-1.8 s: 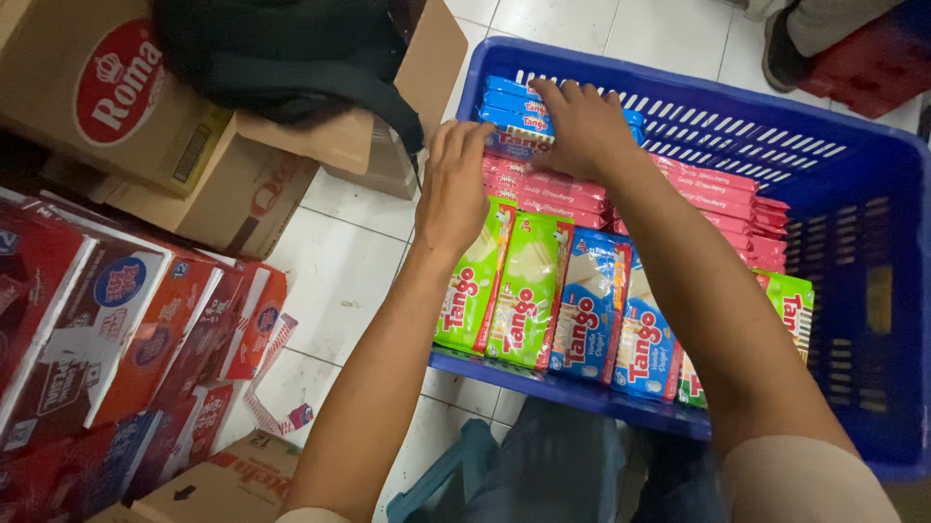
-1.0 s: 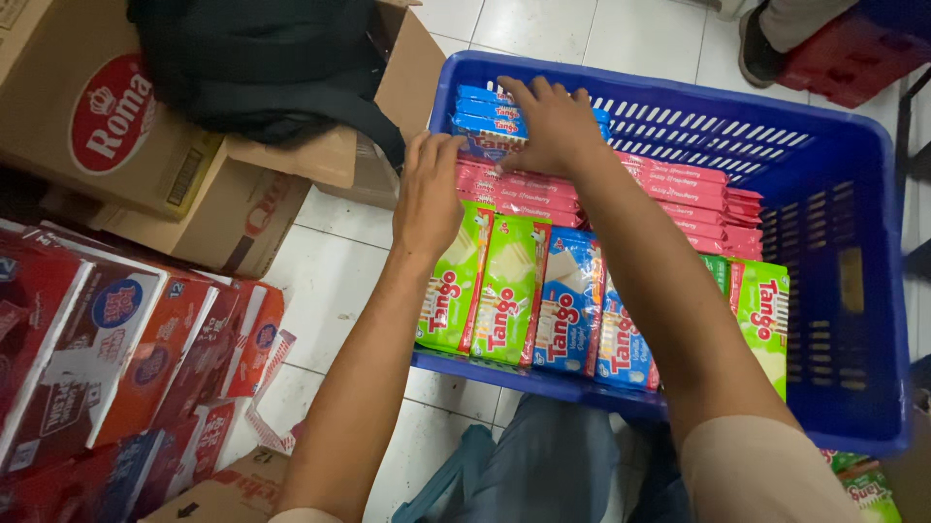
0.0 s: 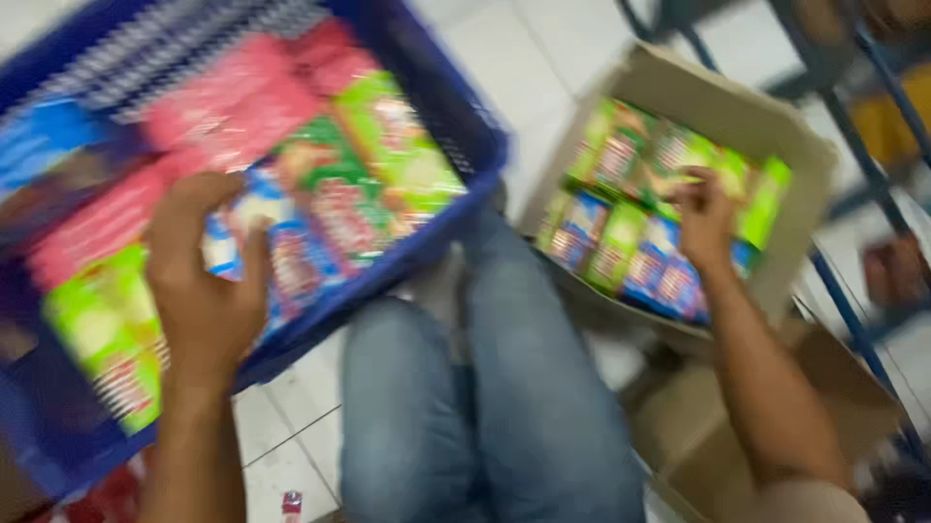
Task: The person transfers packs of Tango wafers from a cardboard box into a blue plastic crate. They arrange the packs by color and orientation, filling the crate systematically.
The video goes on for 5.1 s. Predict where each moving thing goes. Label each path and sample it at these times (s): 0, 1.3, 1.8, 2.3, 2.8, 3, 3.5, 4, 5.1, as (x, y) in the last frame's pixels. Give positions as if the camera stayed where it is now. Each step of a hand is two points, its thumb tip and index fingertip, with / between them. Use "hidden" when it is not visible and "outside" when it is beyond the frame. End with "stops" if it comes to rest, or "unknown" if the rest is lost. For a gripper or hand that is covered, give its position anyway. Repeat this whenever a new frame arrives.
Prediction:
stack of lime green Tango wafer packs: (617, 244) (616, 214) (619, 216) (711, 151) (36, 184) outside outside outside outside
left hand: (256, 217)/(241, 192) (569, 226)/(577, 221) (578, 220)/(585, 214) (632, 195)/(652, 124) (112, 229)/outside outside outside outside (6, 273)/outside
right hand: (684, 191)/(685, 174) (584, 226)/(617, 221) (593, 224)/(638, 226) (650, 186)/(674, 187) (311, 214)/(301, 155) (195, 271)/(183, 210) (29, 266)/outside (45, 259)/outside (54, 254)/outside

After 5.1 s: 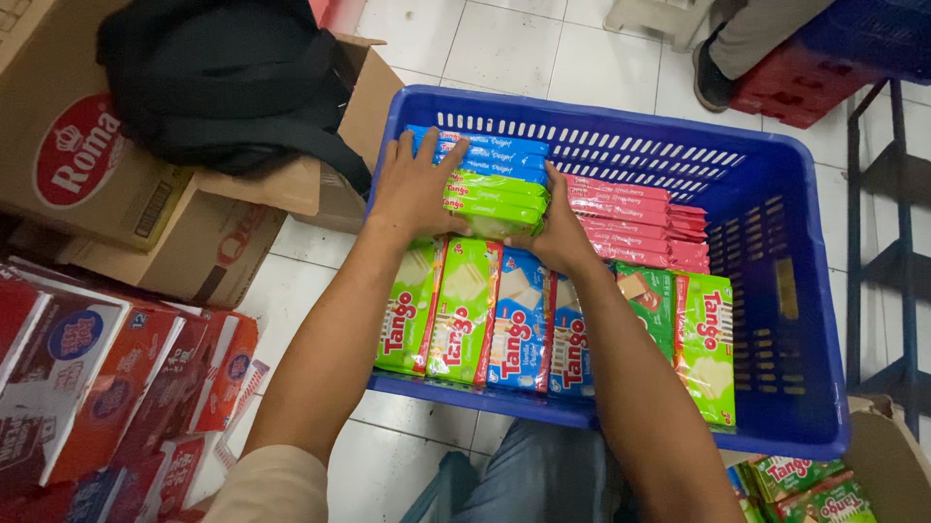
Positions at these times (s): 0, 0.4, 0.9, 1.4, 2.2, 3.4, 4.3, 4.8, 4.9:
left hand: (468, 231)/(465, 142) (506, 205)/(472, 139) (498, 203)/(483, 140) (502, 206)/(490, 142) (494, 190)/(488, 144) (501, 197)/(498, 151) outside outside outside
right hand: (503, 247)/(542, 168) (501, 249)/(548, 164) (511, 199)/(547, 161) (531, 186)/(542, 158) (565, 182)/(557, 161) (644, 278)/(645, 240) outside outside outside

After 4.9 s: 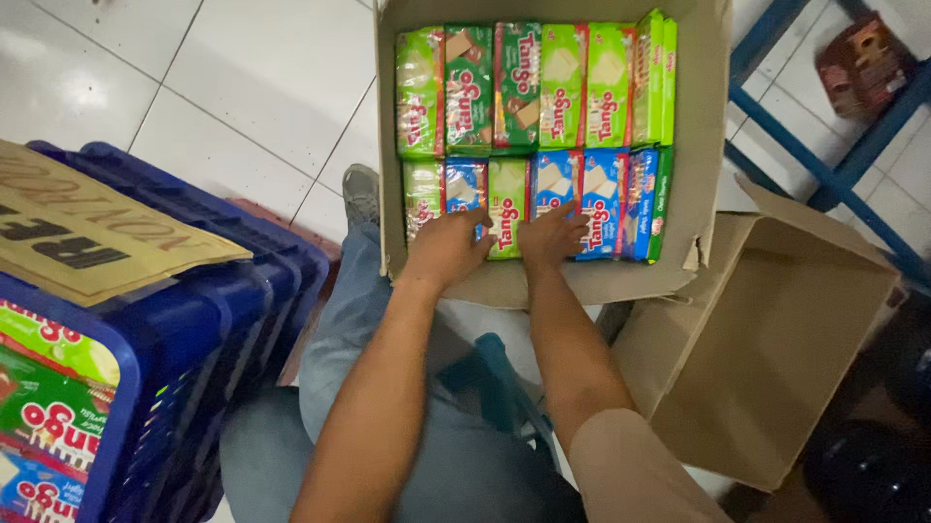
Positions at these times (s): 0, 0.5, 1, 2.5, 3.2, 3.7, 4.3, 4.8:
stack of blue Tango wafer packs: (554, 195) (543, 197) (511, 213) outside outside outside outside outside
left hand: (486, 237)/(489, 228) (495, 239)/(493, 225) (515, 260)/(477, 187) outside outside outside outside outside
right hand: (522, 223)/(574, 204) (509, 212)/(565, 215) (516, 201)/(523, 219) outside outside outside outside outside

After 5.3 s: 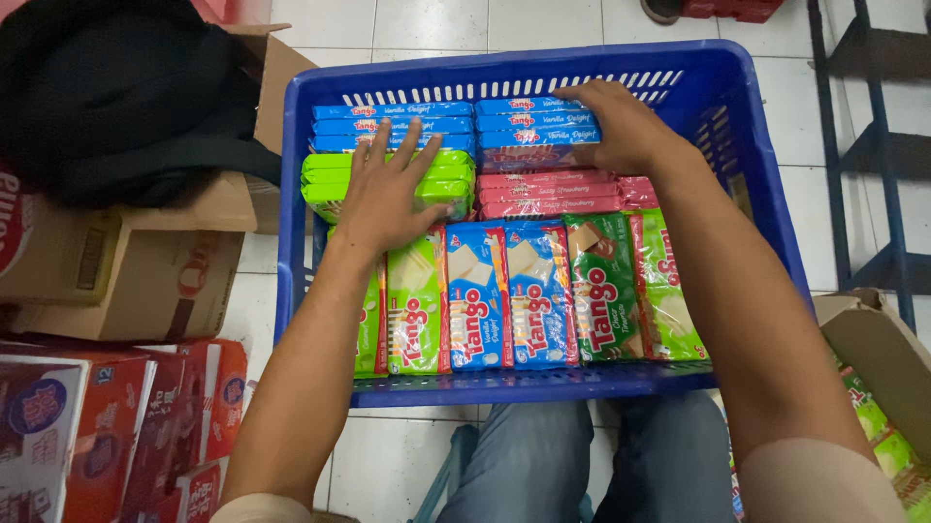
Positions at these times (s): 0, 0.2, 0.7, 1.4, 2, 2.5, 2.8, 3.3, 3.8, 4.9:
stack of blue Tango wafer packs: (548, 134) (546, 134) (545, 132) (545, 132) (541, 116) stops
stack of blue Tango wafer packs: hidden hidden hidden hidden outside outside outside (786, 519) (790, 519) outside
left hand: (452, 207)/(440, 134) (451, 200)/(441, 132) (459, 202)/(460, 147) (470, 203)/(460, 139) (515, 245)/(524, 201) outside/(823, 516) (772, 480)/(772, 464) (758, 468)/(754, 464) (759, 466)/(747, 460) outside
right hand: (569, 161)/(556, 92) (569, 159)/(552, 91) (567, 162)/(552, 92) (567, 164)/(556, 85) (831, 318)/(851, 299) outside/(770, 513) (777, 522)/(789, 514) (787, 512)/outside (789, 508)/outside outside/(860, 522)

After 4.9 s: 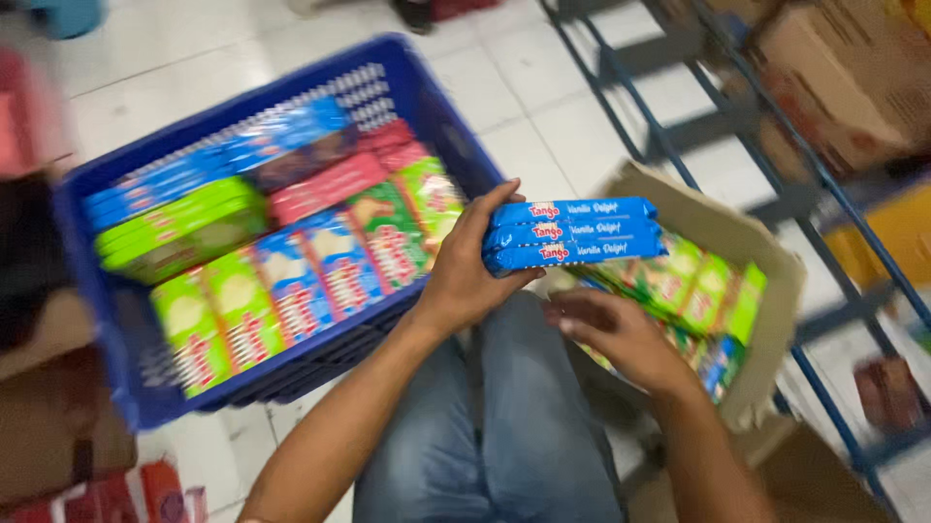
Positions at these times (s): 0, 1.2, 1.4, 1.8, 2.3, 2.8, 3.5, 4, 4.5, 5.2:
stack of blue Tango wafer packs: (573, 234) (325, 169) (325, 168) (318, 170) (329, 177) stops
left hand: (542, 275)/(517, 181) (222, 245)/(195, 189) (221, 244)/(195, 189) (218, 239)/(189, 183) (214, 239)/(184, 180) (221, 242)/(186, 180) (206, 214)/(176, 171) (360, 419)/(395, 405) unknown
right hand: (559, 326)/(550, 301) (335, 190)/(294, 147) (330, 190)/(292, 156) (286, 208)/(257, 151) (277, 208)/(256, 148) (286, 214)/(259, 148) (281, 169)/(265, 128) (559, 245)/(559, 240) (646, 386)/(651, 373) (687, 384)/(736, 376)

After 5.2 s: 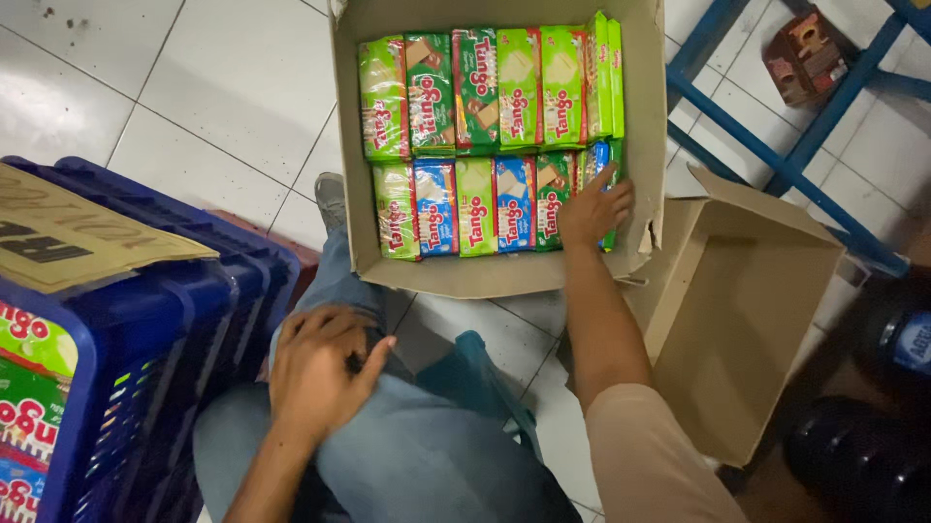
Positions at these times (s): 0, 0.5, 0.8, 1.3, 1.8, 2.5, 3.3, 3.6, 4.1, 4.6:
single blue Tango wafer pack: (594, 182) (583, 187) (565, 190) outside outside outside outside outside outside outside
dark green Tango wafer pack: (614, 182) (516, 199) (387, 222) outside hidden outside outside outside outside outside
left hand: (393, 345)/(362, 368) (381, 365)/(357, 382) (377, 380)/(346, 375) outside unknown
right hand: (571, 205)/(618, 166) (567, 193)/(591, 193) (558, 196)/(591, 174) (31, 390)/outside outside outside outside outside outside outside

